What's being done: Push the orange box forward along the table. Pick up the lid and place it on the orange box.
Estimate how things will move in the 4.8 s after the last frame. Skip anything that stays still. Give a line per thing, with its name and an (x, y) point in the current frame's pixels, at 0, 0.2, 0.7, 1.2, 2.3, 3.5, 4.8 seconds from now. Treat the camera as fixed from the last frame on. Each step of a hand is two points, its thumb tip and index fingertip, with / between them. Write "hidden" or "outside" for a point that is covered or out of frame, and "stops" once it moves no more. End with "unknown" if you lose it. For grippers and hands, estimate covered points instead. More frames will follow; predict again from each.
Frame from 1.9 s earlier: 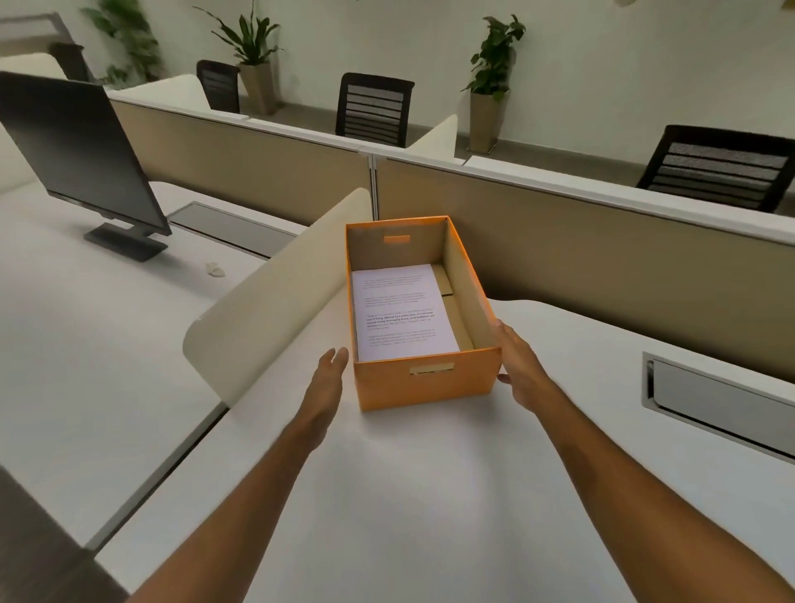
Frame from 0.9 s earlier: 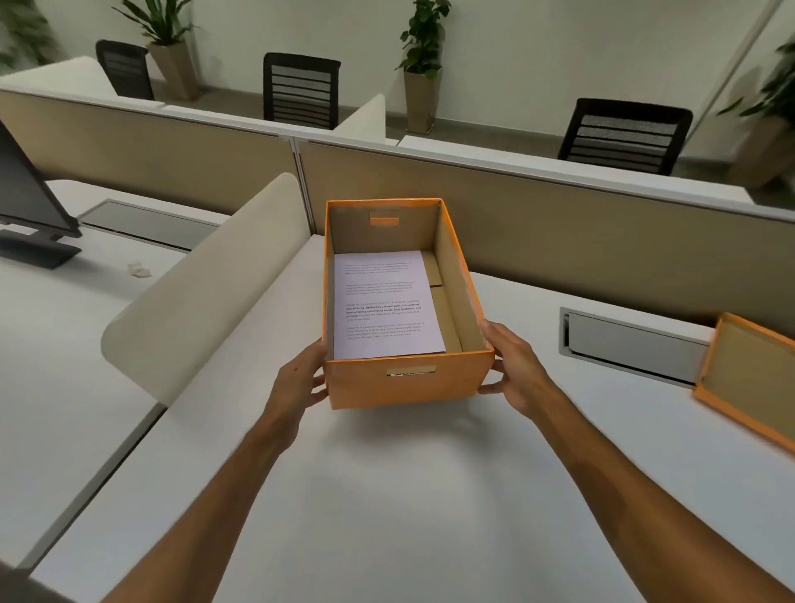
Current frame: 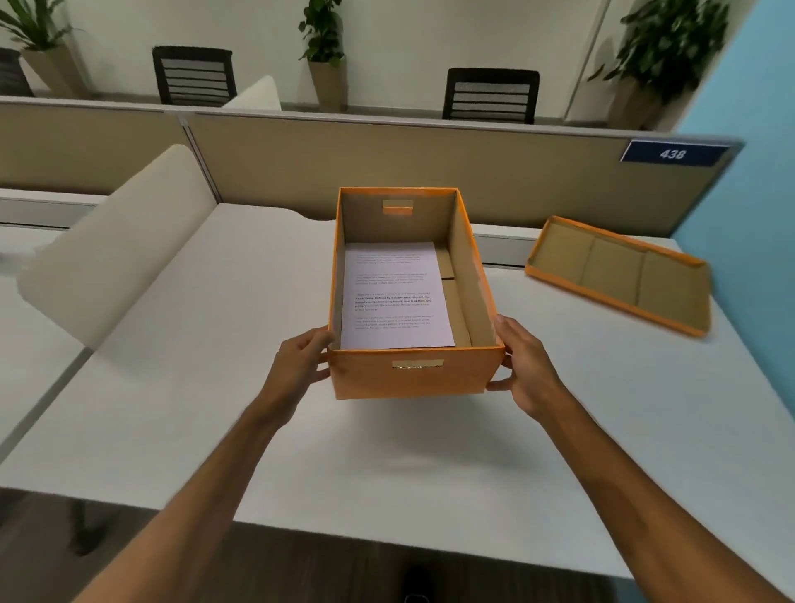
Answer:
orange cardboard box: (409, 296) (426, 321) (444, 382) (445, 383) (408, 367) stops
orange box lid: (619, 275) (619, 275) (619, 275) (619, 275) (619, 275) (586, 292) (576, 231)
left hand: (333, 325)/(352, 331) (344, 357)/(362, 365) (347, 434)/(363, 427) (346, 441)/(363, 441) (585, 323)/(576, 295) (567, 267)/(541, 263) (602, 207)/(561, 181)
right hand: (500, 317)/(487, 315) (518, 358)/(503, 354) (536, 455)/(528, 440) (532, 460)/(528, 444) (663, 364)/(653, 352) (693, 323)/(707, 322) (735, 281)/(731, 283)

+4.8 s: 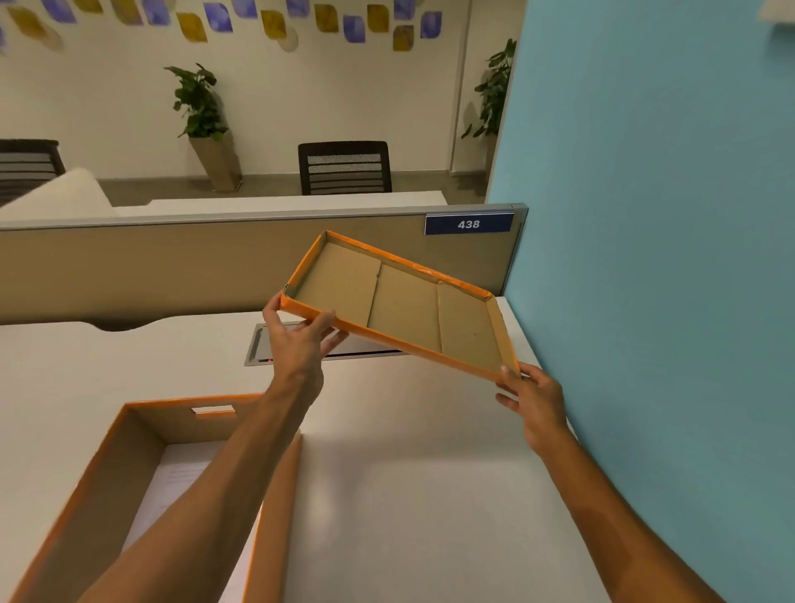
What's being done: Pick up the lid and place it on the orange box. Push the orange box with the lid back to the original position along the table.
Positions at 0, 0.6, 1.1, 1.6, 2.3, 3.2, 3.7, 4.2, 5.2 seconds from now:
orange box lid: (404, 305) (350, 318) (310, 298) (296, 367) (152, 561) (127, 587) (137, 581) (165, 560) (173, 563)
left hand: (336, 317)/(293, 292) (292, 307)/(231, 275) (234, 327)/(187, 293) (169, 408)/(184, 376) outside outside/(4, 601) outside/(15, 566) (68, 470)/(77, 461) (82, 437)/(99, 448)
right hand: (503, 368)/(508, 365) (368, 382)/(383, 351) (347, 366)/(372, 348) (367, 403)/(405, 361) (272, 541)/(284, 511) (226, 580)/(241, 547) (230, 576)/(255, 536) (233, 453)/(264, 418) (249, 422)/(275, 395)

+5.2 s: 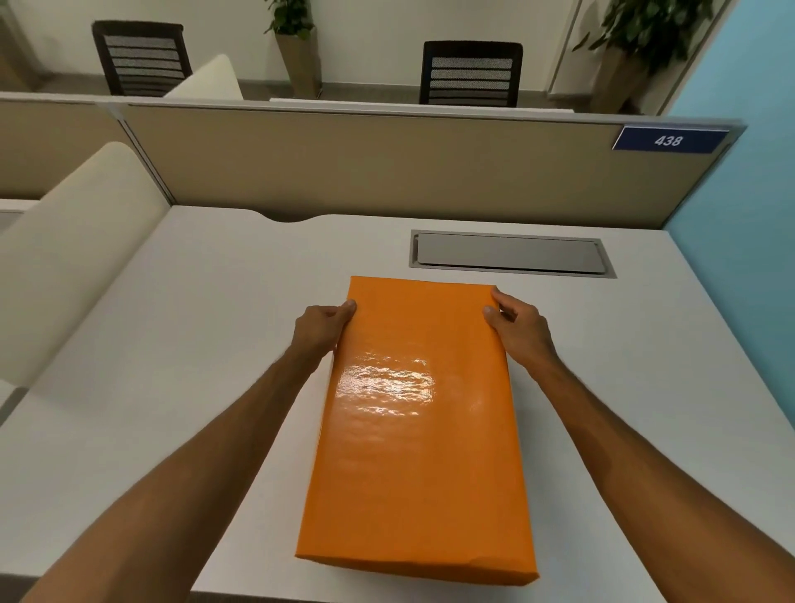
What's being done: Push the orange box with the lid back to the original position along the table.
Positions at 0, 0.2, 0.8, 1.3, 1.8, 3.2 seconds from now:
orange cardboard box: (416, 574) (416, 574) (416, 574) (403, 547) (353, 514) (131, 328)
orange box lid: (420, 410) (420, 409) (416, 419) (408, 413) (344, 376) (144, 242)
left hand: (353, 297)/(349, 311) (343, 316)/(350, 329) (332, 422)/(337, 409) (336, 440)/(322, 401) (262, 406)/(251, 374) (78, 251)/(84, 240)
right hand: (486, 306)/(498, 288) (493, 324)/(511, 301) (506, 427)/(514, 403) (488, 443)/(505, 404) (424, 391)/(442, 352) (185, 251)/(225, 245)

